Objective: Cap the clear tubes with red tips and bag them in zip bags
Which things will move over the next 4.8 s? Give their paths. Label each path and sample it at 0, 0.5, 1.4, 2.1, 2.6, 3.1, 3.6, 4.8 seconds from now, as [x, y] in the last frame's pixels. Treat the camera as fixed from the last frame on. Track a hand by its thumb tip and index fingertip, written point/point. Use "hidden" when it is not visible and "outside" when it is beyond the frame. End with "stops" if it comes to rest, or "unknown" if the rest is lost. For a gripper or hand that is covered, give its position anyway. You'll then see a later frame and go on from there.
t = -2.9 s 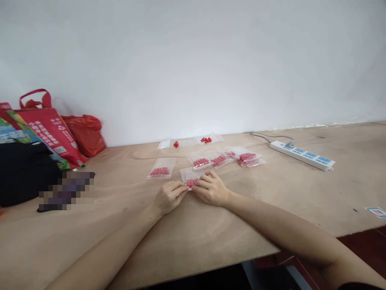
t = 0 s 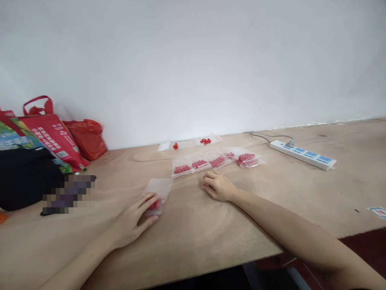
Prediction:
zip bag of red-tipped tubes: [156, 197] [189, 187] [190, 183] [190, 182] [187, 182] [187, 183] [188, 182] [158, 169]
left hand: [155, 215]/[160, 196] [202, 199]/[205, 189] [185, 196]/[189, 190] [182, 192]/[186, 191] [191, 193]/[194, 193] [188, 193]/[190, 193] [177, 191]/[179, 192] [155, 167]/[152, 159]
right hand: [204, 186]/[203, 187] [208, 185]/[204, 185] [201, 187]/[204, 189] [203, 187]/[205, 189] [195, 191]/[198, 193] [197, 189]/[199, 192] [202, 187]/[205, 191] [226, 168]/[218, 164]

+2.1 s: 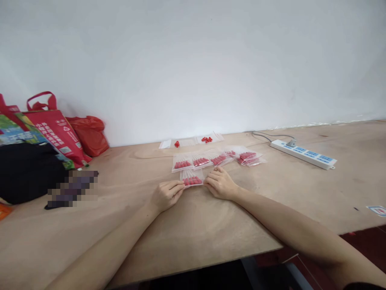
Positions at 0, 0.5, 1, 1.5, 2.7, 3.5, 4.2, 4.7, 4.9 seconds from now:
zip bag of red-tipped tubes: [192, 178] [189, 178] [189, 179] [191, 178] [161, 166] [145, 168] stops
zip bag of red-tipped tubes: [182, 163] [182, 163] [182, 163] [182, 163] [182, 163] [180, 162] [162, 167] stops
zip bag of red-tipped tubes: [200, 160] [200, 160] [200, 160] [200, 160] [200, 160] [197, 161] [181, 165] stops
zip bag of red-tipped tubes: [218, 159] [218, 159] [218, 159] [218, 159] [218, 160] [215, 165] [203, 170] stops
left hand: [184, 188]/[187, 188] [193, 190]/[196, 190] [191, 189]/[192, 189] [179, 188]/[182, 188] [157, 164]/[154, 156] [196, 169]/[197, 162] [197, 183]/[199, 178] [201, 181]/[202, 174] [197, 178]/[201, 174]
right hand: [204, 183]/[206, 186] [197, 188]/[200, 189] [199, 186]/[201, 189] [204, 184]/[206, 188] [227, 166]/[219, 162] [216, 169]/[211, 173] [220, 179]/[208, 173] [216, 172]/[215, 174] [217, 172]/[216, 174]

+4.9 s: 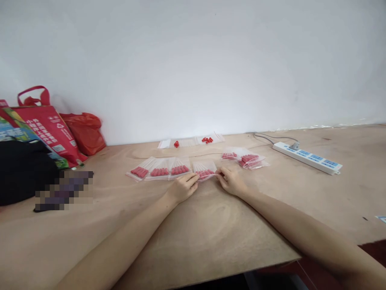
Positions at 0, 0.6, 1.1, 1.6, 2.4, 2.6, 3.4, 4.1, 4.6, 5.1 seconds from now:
right hand: [218, 175]/[216, 177] [219, 176]/[214, 178] [208, 179]/[207, 178] [205, 180]/[205, 180] [206, 179]/[204, 178] [205, 180]/[203, 179] [206, 180]/[203, 178] [205, 180]/[204, 178] [204, 179]/[203, 177] [212, 177]/[210, 178]

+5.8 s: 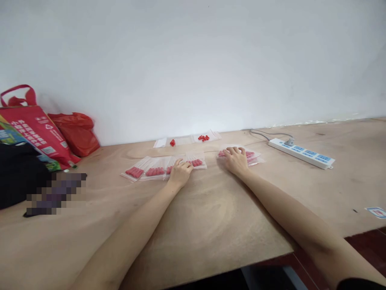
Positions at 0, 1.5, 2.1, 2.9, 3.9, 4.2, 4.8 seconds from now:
zip bag of red-tipped tubes: [195, 162] [176, 162] stops
zip bag of red-tipped tubes: [224, 154] [199, 170] [199, 168] [200, 168] [200, 167] [200, 168] [200, 164]
zip bag of red-tipped tubes: [248, 155] [248, 155] [248, 155] [248, 155] [248, 155] [248, 155] [239, 154]
left hand: [192, 167]/[194, 170] [195, 182]/[197, 181] [191, 177]/[193, 177] [197, 177]/[199, 175] [191, 174]/[191, 175] [197, 179]/[196, 179] [187, 174]/[184, 164]
right hand: [227, 157]/[223, 154] [208, 184]/[201, 174] [212, 176]/[212, 174] [208, 175]/[210, 178] [215, 170]/[215, 173] [206, 175]/[203, 174] [227, 161]/[230, 150]

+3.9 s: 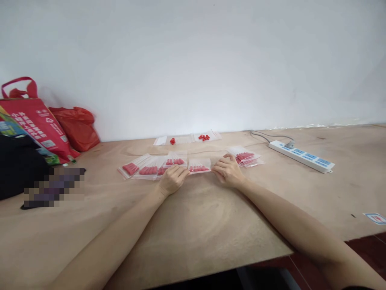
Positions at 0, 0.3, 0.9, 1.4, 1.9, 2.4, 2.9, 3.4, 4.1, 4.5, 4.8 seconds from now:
zip bag of red-tipped tubes: [199, 166] [199, 168] [199, 163] [200, 163] [214, 161] stops
zip bag of red-tipped tubes: [244, 156] [244, 156] [239, 155] [235, 156] [231, 154] [191, 163] [193, 165] [193, 166] [193, 166] [193, 164] [195, 164]
left hand: [189, 173]/[189, 175] [195, 178]/[195, 178] [185, 173]/[183, 163] [198, 179]/[200, 168] [215, 176]/[217, 165] [189, 172]/[194, 169] [186, 174]/[189, 174] [191, 176]/[193, 175] [193, 176]/[193, 177] [188, 170]/[185, 171] [191, 172]/[184, 173]
right hand: [214, 170]/[214, 173] [205, 175]/[202, 174] [227, 161]/[230, 151] [242, 165]/[234, 159] [237, 152]/[233, 151] [194, 172]/[194, 172] [207, 171]/[208, 174] [204, 173]/[206, 176] [202, 175]/[201, 177] [206, 169]/[203, 172] [209, 168]/[208, 171]

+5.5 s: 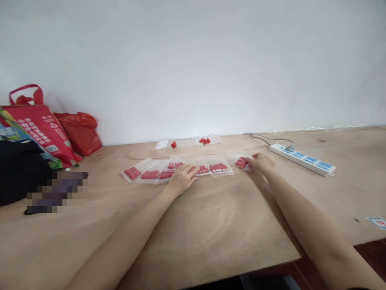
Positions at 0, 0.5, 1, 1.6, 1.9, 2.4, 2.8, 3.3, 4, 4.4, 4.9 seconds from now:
zip bag of red-tipped tubes: [242, 163] [244, 157] [208, 163] [200, 166] [200, 166] [199, 166] [199, 167] [199, 166] [197, 165] [197, 165] hidden
zip bag of red-tipped tubes: [249, 164] [249, 164] [249, 164] [249, 164] [249, 164] [249, 164] [249, 164] [249, 164] [246, 162] [250, 154] [188, 167]
left hand: [196, 177]/[198, 169] [195, 176]/[199, 172] [197, 175]/[197, 165] [192, 174]/[194, 173] [191, 175]/[194, 175] [193, 175]/[196, 176] [189, 174]/[196, 174] [189, 174]/[192, 175] [188, 175]/[189, 165] [187, 175]/[190, 169] [187, 175]/[189, 171]
right hand: [245, 158]/[252, 159] [253, 149]/[251, 153] [218, 158]/[220, 163] [212, 170]/[208, 168] [214, 169]/[210, 171] [198, 175]/[198, 175] [206, 170]/[204, 173] [209, 169]/[213, 171] [253, 166]/[249, 165] [256, 149]/[257, 153] [197, 169]/[196, 168]

